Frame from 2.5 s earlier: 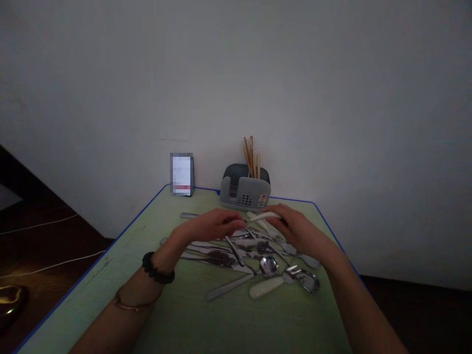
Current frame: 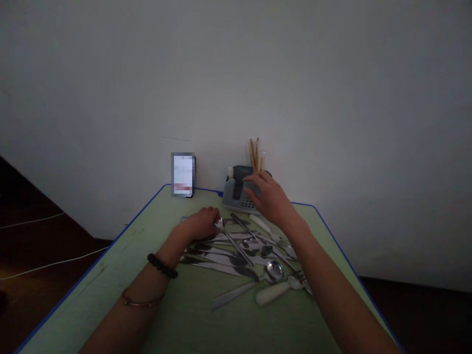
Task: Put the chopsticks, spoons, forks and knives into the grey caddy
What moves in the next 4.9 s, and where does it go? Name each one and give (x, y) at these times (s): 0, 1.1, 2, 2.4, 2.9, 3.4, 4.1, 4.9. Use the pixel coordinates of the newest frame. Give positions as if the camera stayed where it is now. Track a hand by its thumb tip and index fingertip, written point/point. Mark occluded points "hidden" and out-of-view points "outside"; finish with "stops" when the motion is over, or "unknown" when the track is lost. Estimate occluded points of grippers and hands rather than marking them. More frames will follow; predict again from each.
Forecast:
white-handled fork: (264, 227) (260, 233) (256, 232) (253, 231) (252, 228) (259, 223) (268, 180) (240, 176)
left hand: (215, 230)/(218, 222) (223, 231)/(225, 218) (246, 227)/(245, 225) (245, 228)/(241, 220) (245, 228)/(243, 219) (247, 216)/(245, 211) (237, 214)/(233, 217) (221, 231)/(222, 224)
right hand: (247, 190)/(241, 183) (268, 235)/(264, 234) (260, 235)/(260, 242) (258, 234)/(254, 238) (254, 232)/(256, 241) (258, 223)/(257, 224) (272, 183)/(274, 172) (238, 175)/(236, 168)

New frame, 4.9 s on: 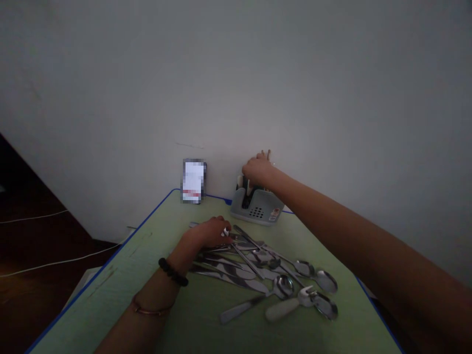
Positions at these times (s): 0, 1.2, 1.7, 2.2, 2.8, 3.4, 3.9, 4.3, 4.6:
white-handled fork: (291, 306) (291, 306) (291, 306) (274, 315) (280, 276) (275, 280) (275, 321) (276, 324) (276, 307)
small long-handled steel spoon: (245, 258) (245, 258) (245, 258) (245, 258) (248, 249) (253, 262) (249, 271) (248, 257) (248, 257)
round steel soup spoon: (262, 299) (262, 299) (262, 299) (262, 299) (254, 281) (268, 313) (276, 298) stops
steel table knife: (223, 278) (223, 278) (223, 278) (223, 278) (224, 277) (225, 300) (224, 299) stops
steel table knife: (227, 269) (227, 269) (227, 269) (227, 269) (225, 267) (237, 275) (238, 281) (241, 282) (244, 283)
left hand: (230, 240)/(231, 233) (228, 242)/(231, 233) (225, 245)/(232, 224) (226, 246)/(230, 233) (234, 242)/(236, 233) (244, 265)/(245, 241) (243, 259)/(245, 238) outside/(262, 322) (264, 311)/(262, 301)
right hand: (248, 184)/(246, 177) (243, 172)/(242, 173) (280, 260)/(276, 249) (286, 333)/(266, 307) (262, 253)/(261, 252) (264, 279)/(264, 264) (269, 286)/(264, 274) (280, 276)/(274, 268) (282, 267)/(278, 264)

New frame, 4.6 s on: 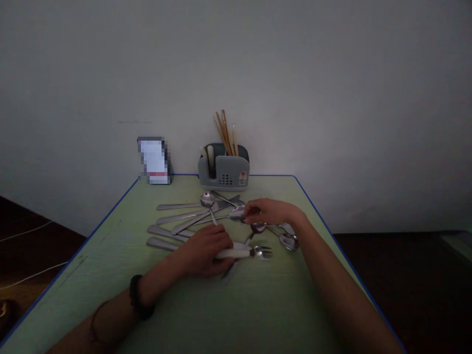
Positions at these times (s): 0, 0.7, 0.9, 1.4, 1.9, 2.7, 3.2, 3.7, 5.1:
white-handled fork: (243, 254) (237, 178) (222, 172) (207, 145) (210, 140) (211, 153) (208, 153) (209, 157) (209, 157)
small long-handled steel spoon: (212, 211) (212, 211) (212, 211) (212, 211) (212, 211) (212, 211) (212, 211) (212, 211) (216, 226)
left hand: (229, 259)/(229, 251) (219, 203)/(222, 198) (207, 188)/(208, 199) (198, 207)/(203, 194) (197, 210)/(205, 202) (197, 210)/(206, 202) (195, 211)/(204, 203) (198, 212)/(196, 210) (205, 207)/(214, 198)
right hand: (246, 220)/(245, 219) (223, 181)/(227, 178) (213, 171)/(220, 166) (203, 144)/(196, 134) (205, 138)/(200, 133) (207, 147)/(202, 146) (209, 158)/(203, 158) (250, 216)/(244, 207) (244, 203)/(241, 203)

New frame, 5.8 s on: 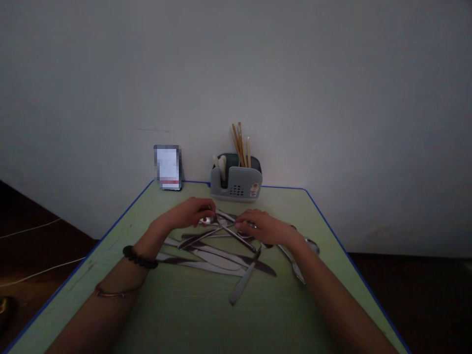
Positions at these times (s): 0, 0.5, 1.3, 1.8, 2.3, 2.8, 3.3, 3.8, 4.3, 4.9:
small long-handled steel spoon: (232, 233) (232, 214) (230, 135) (220, 160) (214, 157) stops
slim steel spoon: (228, 216) (228, 216) (228, 216) (228, 216) (228, 216) (228, 216) (228, 216) (232, 217) (230, 208) (230, 206)
left hand: (216, 213)/(212, 217) (225, 218)/(220, 224) (209, 189)/(208, 189) (210, 199)/(210, 176) (210, 200)/(211, 177) (212, 203)/(211, 179) (225, 219)/(230, 212) (219, 213)/(218, 214) (225, 207)/(219, 205) (225, 204)/(219, 203)
right hand: (237, 226)/(235, 227) (249, 206)/(250, 213) (235, 124)/(235, 131) (213, 152)/(215, 158) (214, 158)/(214, 155) (237, 176)/(233, 169) (262, 227)/(258, 219) (252, 222)/(248, 218) (241, 215)/(240, 223) (234, 211)/(232, 215)

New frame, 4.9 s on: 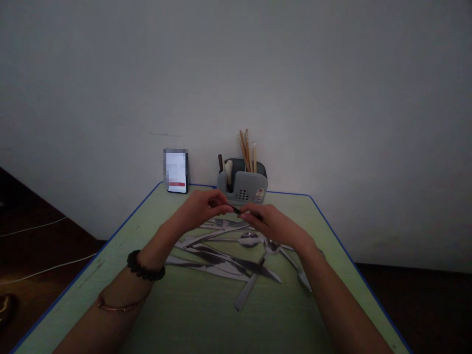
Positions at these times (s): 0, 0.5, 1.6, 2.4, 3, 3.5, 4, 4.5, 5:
slim steel spoon: (237, 210) (258, 199) (260, 162) (226, 167) (226, 164) (221, 166) stops
steel spoon: (270, 232) (270, 232) (270, 232) (270, 232) (270, 232) (270, 232) (279, 235) (284, 236) (283, 230)
round steel soup spoon: (257, 269) (257, 269) (257, 269) (257, 269) (257, 269) (257, 269) (256, 260) (255, 254) (255, 254)
large flat-edged steel spoon: (296, 268) (296, 268) (296, 268) (296, 268) (296, 268) (296, 268) (296, 268) (295, 250) (297, 253)
left hand: (233, 209)/(226, 208) (232, 208)/(232, 210) (222, 205)/(218, 212) (215, 221)/(215, 221) (216, 225)/(216, 222) (216, 238)/(216, 228) (235, 240)/(229, 235) (245, 258)/(239, 252) (245, 255)/(237, 253)
right hand: (242, 216)/(239, 219) (258, 195)/(256, 199) (271, 151)/(269, 158) (219, 165)/(222, 170) (224, 159)/(223, 162) (266, 228)/(261, 221) (272, 247)/(269, 232) (268, 232)/(270, 231) (270, 228)/(273, 231)

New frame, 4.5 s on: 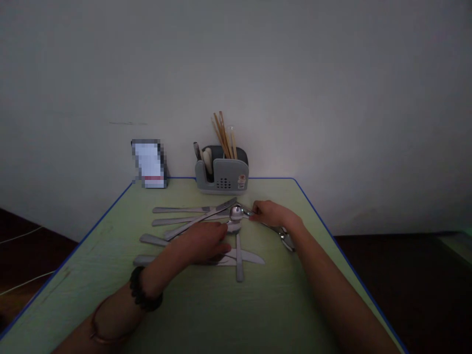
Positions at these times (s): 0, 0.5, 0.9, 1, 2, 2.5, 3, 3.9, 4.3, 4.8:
steel spoon: (263, 220) (261, 214) (263, 214) (265, 211) (221, 189) (197, 122) (202, 156) (200, 150) (200, 155) (200, 155)
large flat-edged steel spoon: (278, 232) (279, 234) (260, 240) (262, 246) (266, 258) stops
left hand: (227, 246)/(221, 240) (226, 243)/(219, 242) (227, 241)/(221, 240) (227, 240)/(221, 240) (214, 203)/(209, 215) (199, 199)/(198, 204) (198, 208)/(198, 209) (199, 213)/(199, 214) (204, 222)/(205, 217) (208, 227)/(208, 230)
right hand: (251, 218)/(253, 216) (253, 214)/(256, 216) (253, 206)/(257, 209) (255, 202)/(260, 208) (232, 175)/(234, 177) (194, 109)/(194, 107) (198, 145)/(196, 148) (202, 149)/(200, 148) (242, 211)/(238, 206) (242, 217)/(238, 208)

